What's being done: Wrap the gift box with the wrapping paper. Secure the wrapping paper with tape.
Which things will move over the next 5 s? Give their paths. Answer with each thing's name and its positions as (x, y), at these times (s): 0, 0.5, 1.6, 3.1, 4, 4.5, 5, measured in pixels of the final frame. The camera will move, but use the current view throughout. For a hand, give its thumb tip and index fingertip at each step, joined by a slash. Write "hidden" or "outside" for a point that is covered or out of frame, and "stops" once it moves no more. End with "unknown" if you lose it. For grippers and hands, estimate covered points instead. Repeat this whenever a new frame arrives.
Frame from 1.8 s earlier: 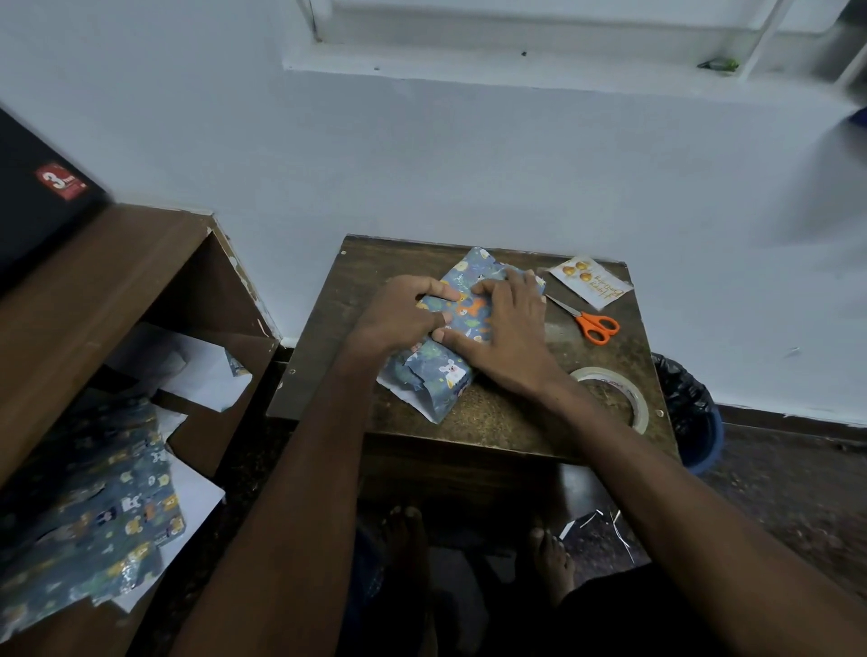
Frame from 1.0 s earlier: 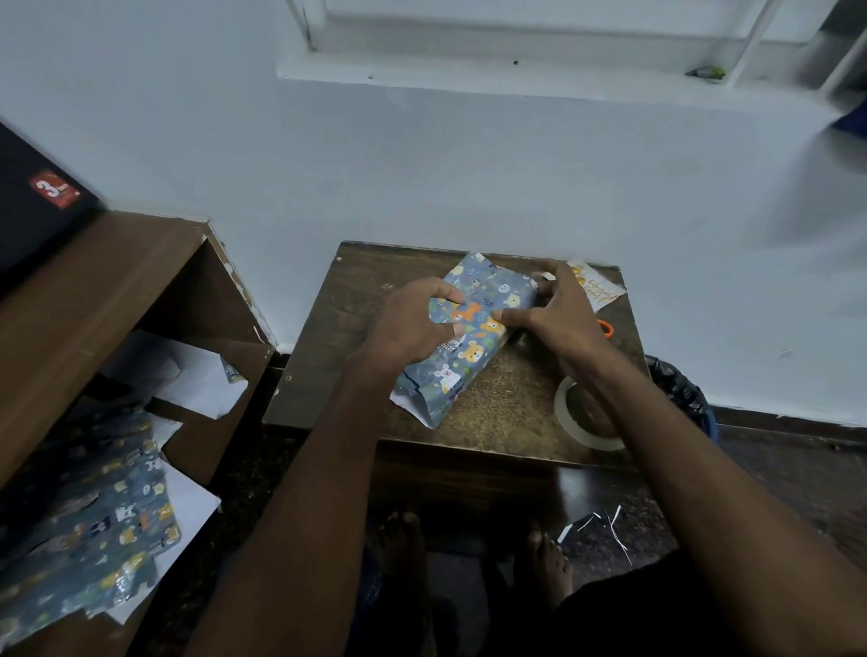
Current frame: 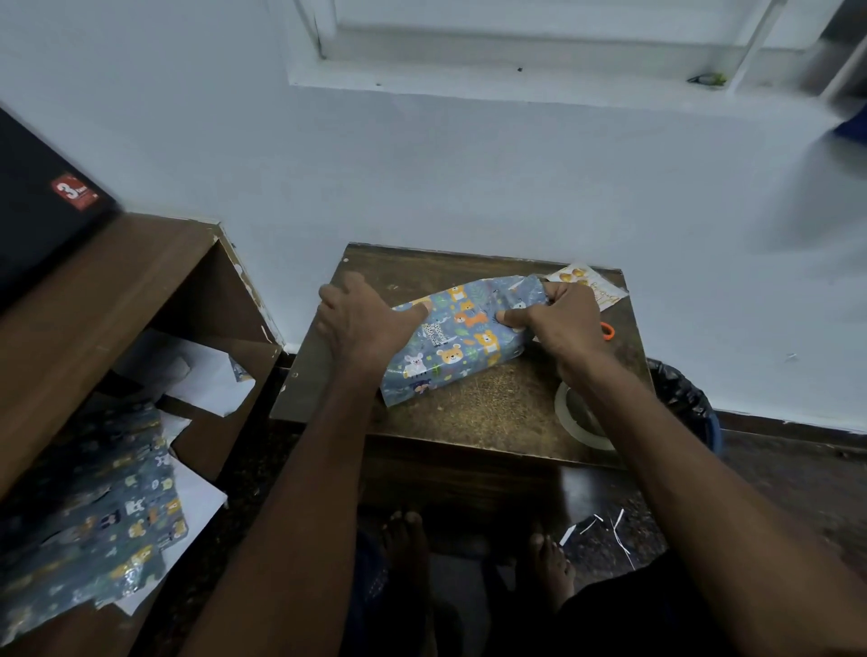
gift box in blue animal-print wrapping paper: (459, 335) (452, 317) (452, 316) (460, 318) (451, 317) stops
roll of clear tape: (596, 413) (596, 413) (596, 413) (596, 413) (596, 413) (596, 413) (576, 349)
left hand: (430, 307)/(363, 283) (410, 301)/(363, 282) (394, 292)/(368, 278) (459, 305)/(455, 285) (480, 310)/(497, 285) (477, 309)/(500, 293) (489, 305)/(503, 293)
right hand: (501, 319)/(511, 306) (499, 312)/(511, 302) (503, 310)/(514, 309) (491, 303)/(491, 294) (517, 290)/(509, 291) (587, 398)/(566, 374) (564, 334)/(553, 329)

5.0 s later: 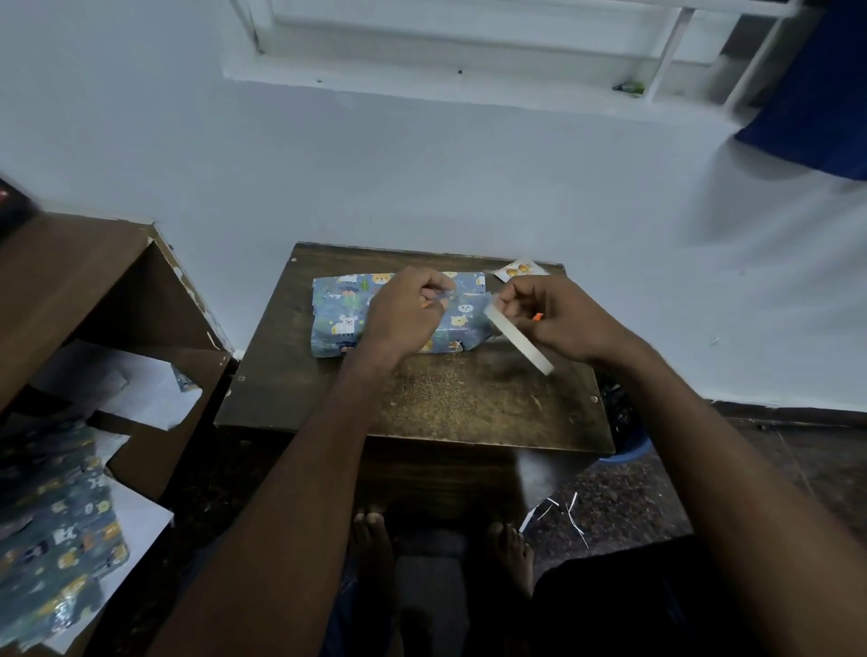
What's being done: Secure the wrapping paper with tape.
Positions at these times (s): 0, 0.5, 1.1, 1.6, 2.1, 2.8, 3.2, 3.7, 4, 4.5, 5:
roll of clear tape: (520, 339) (453, 330) (445, 329) (451, 342) (449, 339) (470, 326) (471, 330) (467, 325) (465, 319) (455, 334) (468, 332)
left hand: (438, 300)/(452, 288) (430, 254)/(453, 296) (438, 288)/(441, 291) (442, 294)/(444, 293) (436, 288)/(440, 298) (440, 285)/(450, 278) (442, 287)/(448, 288) (437, 281)/(445, 285) (435, 276)/(446, 279) (439, 278)/(446, 283) (440, 284)/(448, 288)
right hand: (510, 325)/(499, 320) (480, 311)/(472, 298) (468, 304)/(456, 297) (455, 299)/(457, 304) (461, 317)/(449, 300) (459, 305)/(451, 293) (458, 309)/(449, 297) (454, 310)/(447, 295) (451, 307)/(442, 289) (454, 300)/(448, 293) (461, 312)/(445, 305)

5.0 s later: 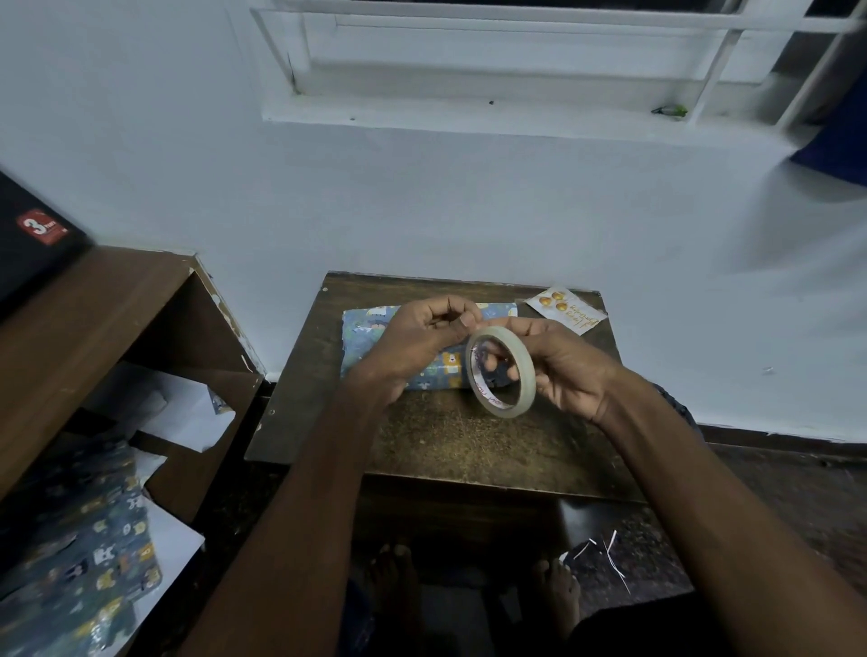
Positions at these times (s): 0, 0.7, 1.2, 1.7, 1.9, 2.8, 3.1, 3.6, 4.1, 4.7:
roll of clear tape: (501, 371) (478, 366) (495, 367) (501, 358) (493, 366) (491, 374) (496, 380) (489, 397) stops
left hand: (472, 320)/(479, 323) (465, 296)/(483, 319) (472, 318)/(477, 319) (460, 306)/(466, 308) (457, 307)/(464, 307) (456, 293)/(459, 294) (485, 323)/(483, 304) (505, 349)/(500, 322) (506, 347)/(504, 323) (512, 347)/(504, 321)
right hand: (494, 350)/(477, 342) (479, 339)/(488, 327) (482, 349)/(475, 336) (470, 349)/(468, 345) (465, 348)/(464, 339) (487, 360)/(481, 343) (497, 368)/(494, 351) (555, 354)/(546, 341) (571, 352)/(569, 351) (579, 354)/(574, 346)

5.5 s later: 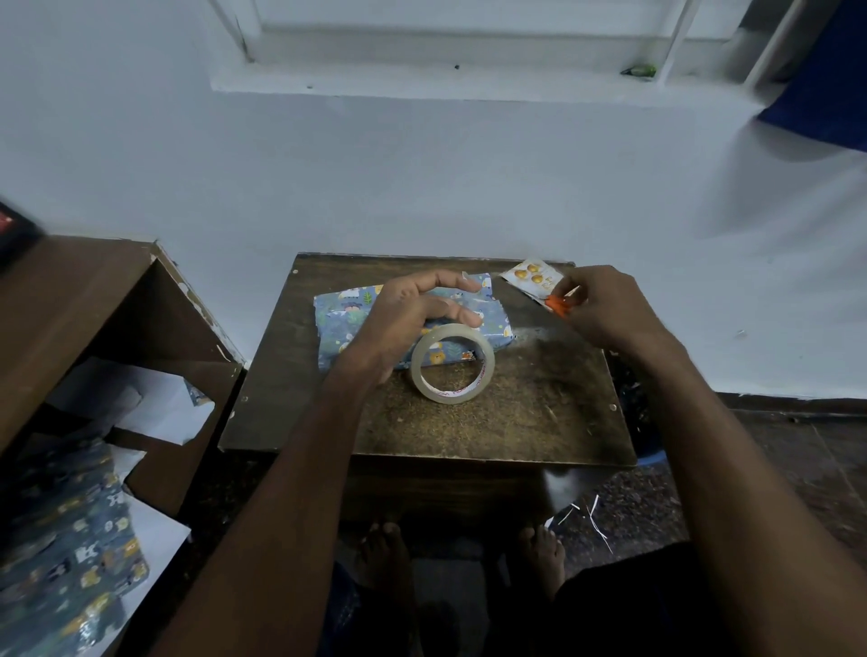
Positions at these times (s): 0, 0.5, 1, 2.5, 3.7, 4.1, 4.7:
roll of clear tape: (452, 363) (453, 359) (455, 360) (455, 364) (472, 352) (462, 353) (443, 403)
orange-handled scissors: (553, 303) (516, 326) (499, 320) (526, 328) (521, 334) stops
left hand: (467, 316)/(473, 296) (462, 308)/(472, 289) (462, 306)/(473, 289) (469, 319)/(467, 281) (465, 304)/(451, 265) (465, 320)/(456, 272) (433, 327)/(435, 260)
right hand: (564, 312)/(554, 302) (542, 350)/(526, 331) (522, 339)/(502, 316) (535, 331)/(535, 324) (475, 337)/(471, 332) (480, 359)/(465, 340) (473, 387)/(461, 376)

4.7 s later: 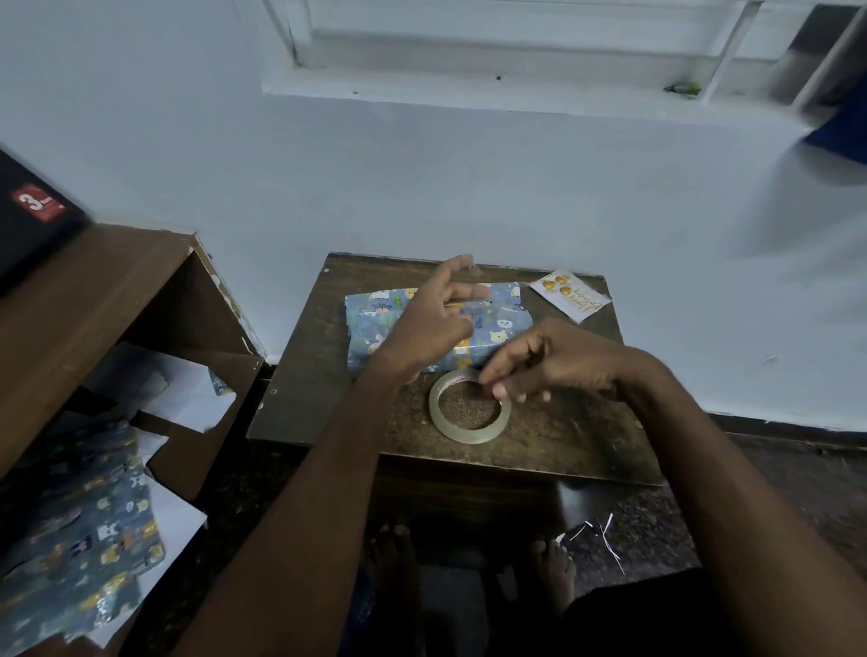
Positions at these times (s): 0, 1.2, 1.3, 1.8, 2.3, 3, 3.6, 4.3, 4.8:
roll of clear tape: (470, 406) (470, 406) (470, 406) (470, 406) (470, 406) (470, 406) (470, 406) (467, 360) (484, 333)
left hand: (461, 332)/(467, 266) (464, 320)/(442, 254) (465, 321)/(449, 255) (459, 335)/(455, 294) (459, 330)/(455, 301) (461, 328)/(435, 283) (451, 322)/(456, 271) (467, 293)/(477, 288) (462, 266)/(482, 297)
right hand: (500, 394)/(488, 383) (480, 306)/(497, 295) (484, 313)/(482, 295) (494, 311)/(479, 301) (483, 322)/(456, 313) (468, 333)/(451, 305) (488, 375)/(472, 375) (502, 357)/(493, 354) (519, 304)/(504, 310)

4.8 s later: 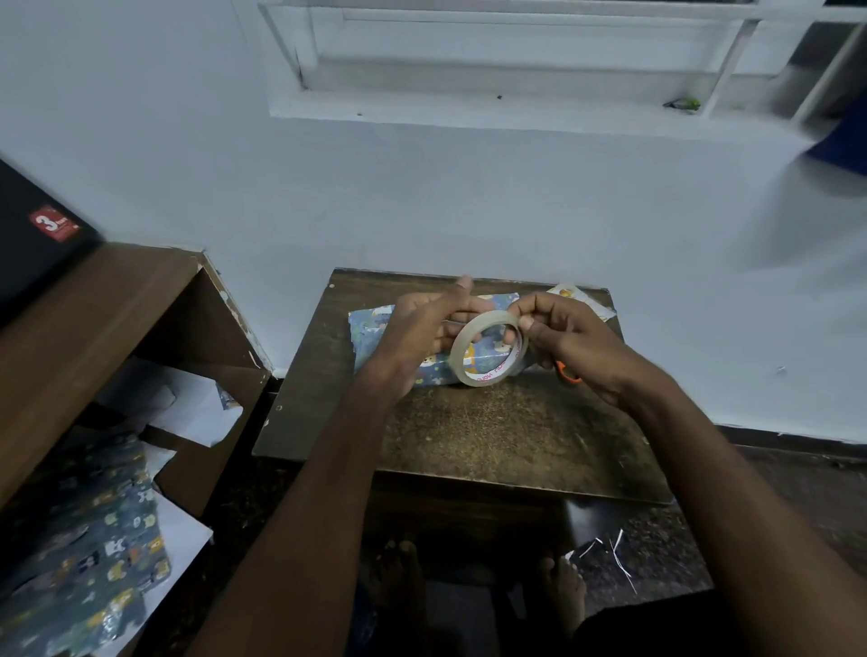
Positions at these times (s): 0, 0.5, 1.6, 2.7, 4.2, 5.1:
roll of clear tape: (488, 348) (478, 359) (475, 356) (500, 380) (514, 391) (519, 391)
orange-handled scissors: (564, 368) hidden hidden hidden (568, 352) (561, 347)
left hand: (465, 283)/(486, 313) (484, 303)/(484, 311) (474, 294)/(480, 304) (499, 334)/(494, 299) (490, 322)/(520, 307) (499, 326)/(520, 289)
right hand: (523, 320)/(507, 326) (488, 337)/(485, 322) (483, 330)/(473, 309) (504, 361)/(490, 349) (582, 386)/(560, 349) (578, 365)/(558, 342)

